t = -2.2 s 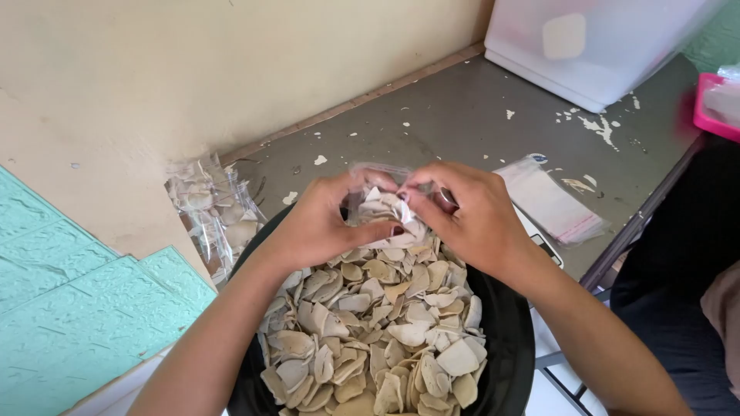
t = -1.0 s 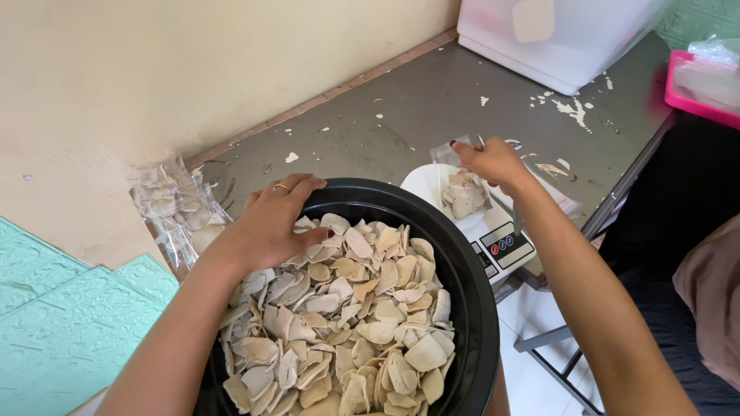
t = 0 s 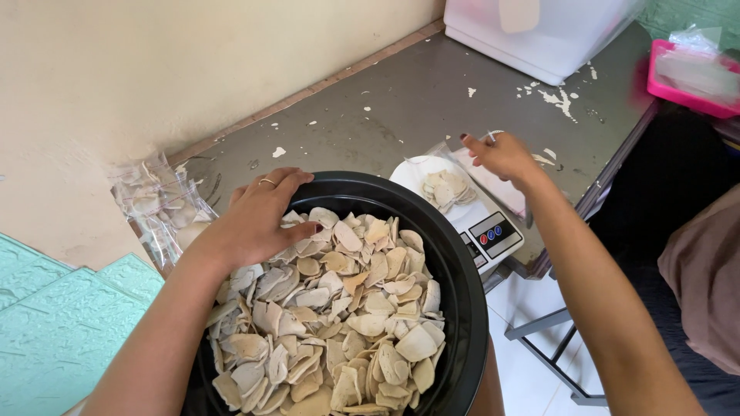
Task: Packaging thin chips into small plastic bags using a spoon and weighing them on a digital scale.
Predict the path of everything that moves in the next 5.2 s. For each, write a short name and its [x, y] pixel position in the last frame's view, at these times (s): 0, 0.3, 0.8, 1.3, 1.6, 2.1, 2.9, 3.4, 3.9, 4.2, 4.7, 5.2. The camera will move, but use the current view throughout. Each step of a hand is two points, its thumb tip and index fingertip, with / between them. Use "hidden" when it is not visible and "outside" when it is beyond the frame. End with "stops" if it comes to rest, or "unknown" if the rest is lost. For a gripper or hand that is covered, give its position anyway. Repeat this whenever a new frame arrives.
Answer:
small clear plastic bag of chips: [445, 186] [447, 181] [448, 143] [298, 141] [200, 156] [168, 220] [183, 228] [185, 230] [178, 229] [184, 227] stops
metal spoon: [515, 183] [471, 145] [501, 173] [383, 187] [393, 213] [426, 234] [427, 231] [428, 229] [428, 231] [427, 232] [422, 217] [569, 170]
left hand: [317, 227]/[311, 180] [319, 227]/[312, 178] [319, 223]/[308, 172] [325, 200]/[289, 107] [227, 166]/[185, 123] [183, 239]/[147, 211] [201, 255]/[179, 244] [206, 254]/[148, 234] [204, 247]/[133, 227] [169, 196]/[116, 181] [311, 205]/[313, 179] [311, 212]/[312, 174]
right hand: [465, 138]/[473, 157] [447, 152]/[453, 162] [475, 116]/[469, 118] [334, 97]/[340, 104] [380, 113]/[365, 123] [425, 158]/[408, 173] [422, 163]/[405, 179] [422, 162]/[405, 178] [424, 162]/[404, 178] [418, 164]/[401, 182] [447, 152]/[413, 173] [617, 102]/[580, 119]

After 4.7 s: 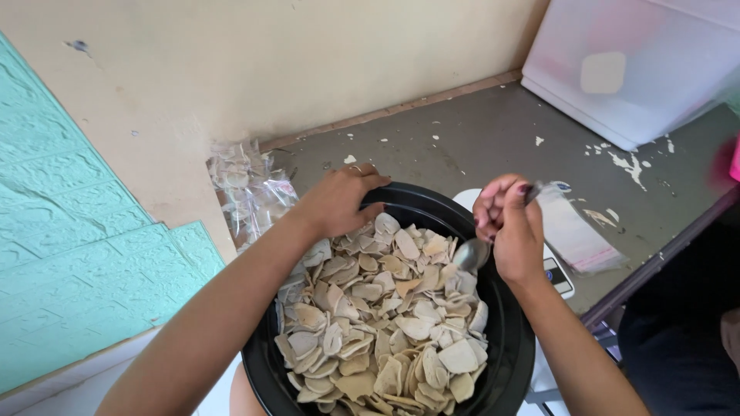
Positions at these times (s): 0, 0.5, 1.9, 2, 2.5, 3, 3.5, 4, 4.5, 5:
metal spoon: [488, 235] [636, 225] [634, 262] [657, 259] [583, 190] [446, 207] [453, 210] [451, 185] [450, 183] [446, 193]
small clear plastic bag: [575, 231] [575, 231] [568, 224] [578, 229] [511, 175] [390, 188] [385, 234] [391, 233] [388, 222] [388, 230]
left hand: [383, 205]/[388, 184] [381, 212]/[388, 179] [383, 213]/[391, 180] [383, 214]/[390, 180] [393, 202]/[387, 164] [386, 180]/[368, 132] [385, 207]/[375, 187] [377, 204]/[385, 177] [384, 195]/[396, 170] [390, 231]/[408, 196]
right hand: [525, 180]/[487, 194] [699, 170]/[657, 180] [614, 263]/[614, 268] [629, 258]/[628, 258] [522, 188]/[523, 174] [409, 204]/[405, 198] [415, 209]/[409, 199] [435, 190]/[436, 182] [430, 203]/[428, 190] [430, 200]/[425, 195]

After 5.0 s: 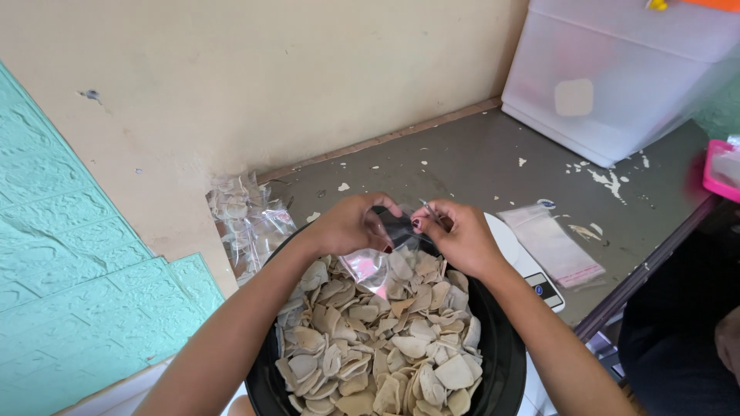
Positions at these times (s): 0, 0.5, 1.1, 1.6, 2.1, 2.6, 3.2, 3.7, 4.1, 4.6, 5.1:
metal spoon: [435, 215] [451, 225] [445, 232] [446, 246] [454, 252] [459, 248] [460, 245] [438, 238] [437, 239] [448, 247] [445, 236]
small clear plastic bag: [383, 252] [388, 244] [382, 246] [384, 252] [398, 242] [399, 220] [390, 215] [378, 258] [380, 260] [387, 255] [371, 232]
left hand: [385, 252]/[400, 220] [387, 256]/[390, 223] [395, 255]/[394, 230] [406, 256]/[413, 218] [385, 224]/[395, 188] [373, 247]/[391, 192] [349, 216]/[354, 180] [387, 231]/[414, 214] [392, 242]/[410, 211] [380, 243]/[395, 221] [373, 217]/[374, 212]
right hand: [421, 222]/[415, 218] [419, 223]/[409, 226] [414, 233]/[393, 233] [397, 256]/[394, 239] [398, 258]/[399, 211] [411, 239]/[414, 193] [411, 240]/[418, 189] [401, 288]/[391, 234] [400, 287]/[389, 239] [420, 238]/[409, 216] [475, 183]/[456, 192]

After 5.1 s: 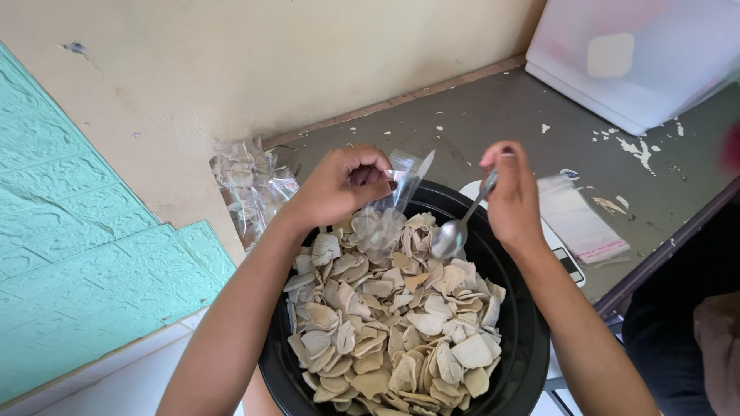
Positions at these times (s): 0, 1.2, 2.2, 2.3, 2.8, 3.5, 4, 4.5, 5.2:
metal spoon: [468, 214] [434, 247] [427, 234] [425, 236] [409, 256] [456, 222] [465, 184] [458, 179] [458, 212]
small clear plastic bag: [387, 208] [381, 247] [376, 250] [376, 250] [375, 248] [374, 250] [378, 249] [382, 247] [380, 235]
left hand: [390, 191]/[391, 187] [393, 218]/[393, 218] [388, 213]/[385, 220] [389, 213]/[386, 219] [390, 210]/[387, 217] [386, 213]/[385, 216] [394, 218]/[397, 217] [399, 211]/[400, 209] [394, 201]/[393, 200]
right hand: [506, 154]/[483, 164] [443, 189]/[434, 207] [449, 181]/[436, 199] [446, 184]/[435, 202] [433, 209]/[420, 225] [482, 165]/[469, 165] [524, 149]/[508, 149] [526, 146]/[498, 154] [481, 157]/[465, 177]

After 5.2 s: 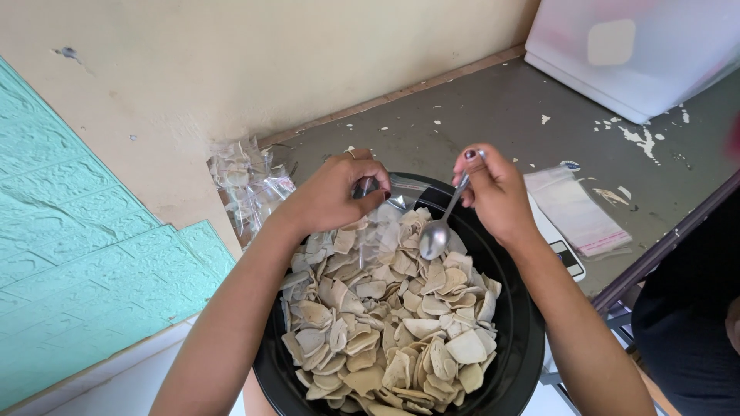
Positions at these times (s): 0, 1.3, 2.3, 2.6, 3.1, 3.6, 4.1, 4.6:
metal spoon: [451, 206] [418, 234] [412, 258] [410, 260] [413, 258] [449, 217] [451, 181] [470, 194]
small clear plastic bag: [372, 231] [367, 237] [368, 237] [368, 237] [367, 237] [361, 240] stops
right hand: [473, 149]/[458, 171] [430, 188]/[421, 207] [432, 205]/[421, 224] [428, 212]/[417, 231] [430, 206]/[422, 226] [478, 148]/[470, 168] [513, 134]/[484, 155] [552, 136]/[519, 158]

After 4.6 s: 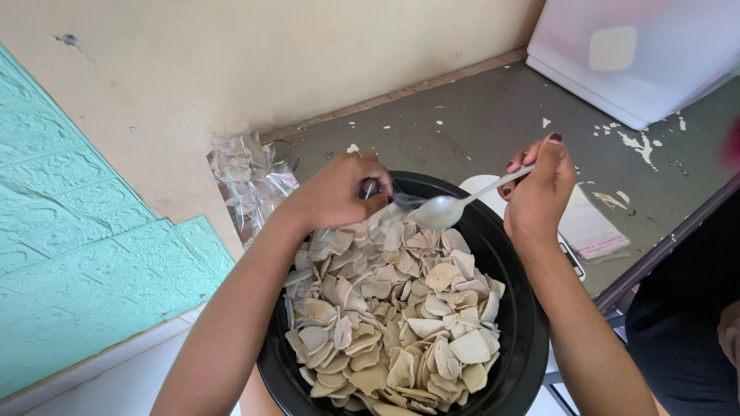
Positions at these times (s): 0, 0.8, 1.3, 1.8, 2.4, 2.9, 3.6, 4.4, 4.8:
metal spoon: [476, 194] [405, 244] [404, 252] [406, 252] [411, 246] [416, 244] [433, 213] [439, 201] [444, 181]
small clear plastic bag: [364, 238] [368, 228] [368, 228] [367, 228] [366, 226] [365, 223] [350, 233] [344, 242] [353, 234]
left hand: [390, 201]/[389, 198] [383, 187]/[380, 190] [383, 189]/[380, 190] [384, 189]/[380, 190] [382, 183]/[379, 183] [379, 182]/[375, 183] [373, 195]/[373, 197] [374, 216]/[371, 213] [387, 205]/[386, 203]
right hand: [561, 138]/[527, 160] [419, 212]/[423, 227] [423, 232]/[417, 231] [430, 231]/[424, 227] [433, 222]/[442, 211] [441, 218]/[454, 198] [461, 190]/[479, 173] [473, 184]/[489, 170] [482, 166]/[497, 158]

